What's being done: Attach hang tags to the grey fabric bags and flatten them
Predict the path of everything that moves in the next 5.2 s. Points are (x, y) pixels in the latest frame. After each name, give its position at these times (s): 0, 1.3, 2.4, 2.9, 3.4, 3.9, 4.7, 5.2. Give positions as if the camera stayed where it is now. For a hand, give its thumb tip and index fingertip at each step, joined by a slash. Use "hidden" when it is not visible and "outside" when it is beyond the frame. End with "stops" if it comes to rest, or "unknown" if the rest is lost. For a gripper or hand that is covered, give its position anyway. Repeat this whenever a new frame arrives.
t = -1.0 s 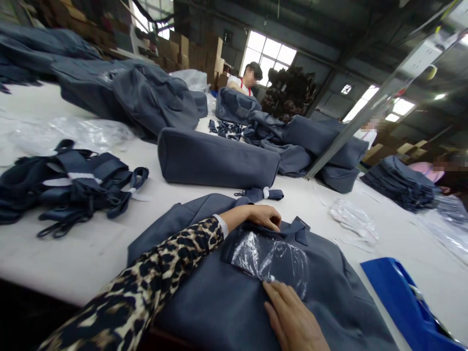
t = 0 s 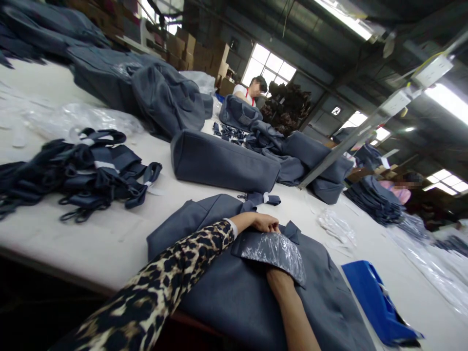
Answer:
grey fabric bag: (256, 275) (274, 267) (282, 298) (273, 285) (281, 276) (284, 299) outside (417, 330)
left hand: (267, 235)/(274, 235) (275, 223)/(277, 218) (246, 230)/(248, 215) (261, 245)/(267, 224) (258, 245)/(266, 224) (264, 247)/(270, 225) (260, 321)/(282, 311) outside/(395, 214)
right hand: (263, 259)/(256, 245) (269, 275)/(263, 256) (261, 273)/(264, 248) (313, 279)/(315, 259) unknown

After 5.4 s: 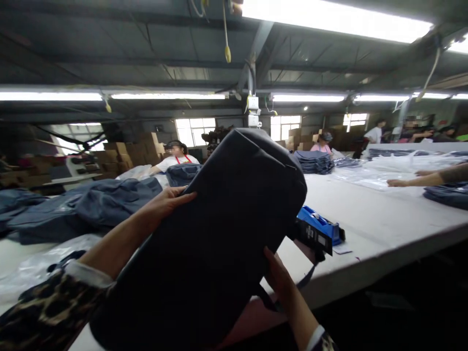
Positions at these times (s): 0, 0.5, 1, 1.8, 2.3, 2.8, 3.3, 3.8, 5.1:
grey fabric bag: (212, 244) (242, 244) (280, 220) (316, 196) hidden hidden hidden hidden hidden
grey fabric bag: (177, 218) (177, 218) (177, 218) (181, 213) (181, 215) (183, 220) (198, 225) (191, 236) (218, 244)
bundled dark shoulder strap with clips: (221, 220) (221, 220) (221, 220) (221, 220) (221, 220) (227, 232) hidden hidden hidden
left hand: (200, 194)/(202, 197) (222, 189)/(226, 199) (241, 230)/(242, 236) (178, 216)/(173, 203) (186, 216)/(180, 209) (176, 220)/(171, 220) (191, 235)/(187, 236) (197, 251)/(194, 255) (181, 254)/(182, 248)
right hand: (264, 246)/(254, 239) (307, 205)/(303, 205) unknown

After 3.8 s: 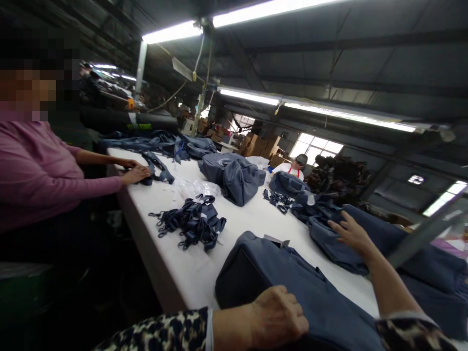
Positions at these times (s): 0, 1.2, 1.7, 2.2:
grey fabric bag: (300, 292) outside outside outside
left hand: (297, 324)/(292, 327) (285, 311)/(288, 304) unknown

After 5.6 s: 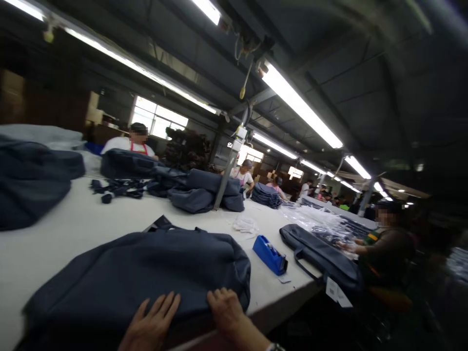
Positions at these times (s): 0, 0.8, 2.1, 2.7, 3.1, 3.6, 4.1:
grey fabric bag: (146, 278) (171, 263) (163, 291) (173, 292) (179, 289) (178, 292) (167, 303)
left hand: (155, 325)/(182, 300) (171, 254)/(172, 253) (89, 321)/(129, 278) (151, 307)/(165, 293) (177, 303)/(181, 295) (161, 341)/(174, 321) (179, 321)/(188, 289)
right hand: (215, 305)/(211, 298) (212, 270)/(216, 249) (220, 289)/(225, 281) (236, 263)/(242, 274) (227, 303)/(233, 278) (253, 287)/(251, 284) (248, 291)/(243, 303)

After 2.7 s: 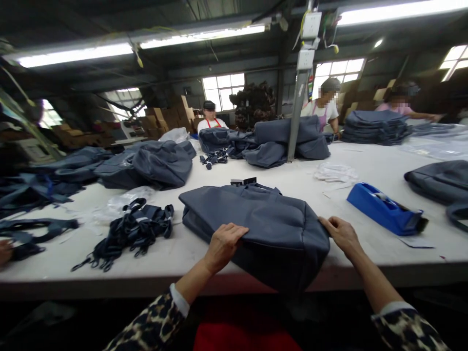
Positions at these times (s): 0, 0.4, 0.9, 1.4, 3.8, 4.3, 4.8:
grey fabric bag: (256, 229) (258, 229) (259, 230) (253, 236) (269, 233) (263, 238) (267, 237)
left hand: (242, 236)/(250, 229) (260, 238)/(263, 233) (253, 260)/(260, 250) (267, 250)/(270, 229) (256, 231)/(259, 216) (255, 229)/(259, 216) unknown
right hand: (321, 213)/(331, 226) (310, 253)/(317, 229) (350, 243)/(347, 238) (343, 246)/(335, 255) unknown

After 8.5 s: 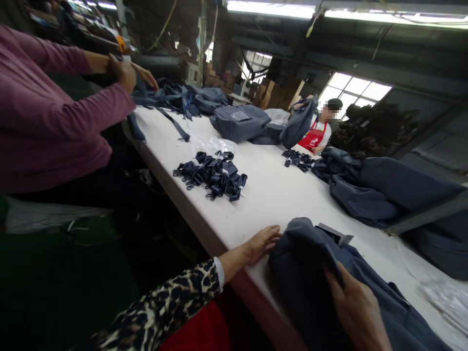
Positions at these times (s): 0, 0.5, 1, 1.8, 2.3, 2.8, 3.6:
grey fabric bag: (347, 291) (342, 289) (344, 290) (342, 284) (362, 303) (373, 308) (346, 297)
left hand: (284, 233)/(287, 231) (296, 249)/(286, 253) (279, 237)/(274, 242) (286, 254)/(283, 243) (289, 247)/(282, 260) (293, 259)/(289, 260) (267, 256)/(266, 240)
right hand: (322, 263)/(317, 253) (323, 291)/(321, 267) (295, 301)/(289, 271) (322, 291)/(320, 278) (306, 305)/(303, 277) (303, 301)/(298, 276) (288, 296)/(280, 267)

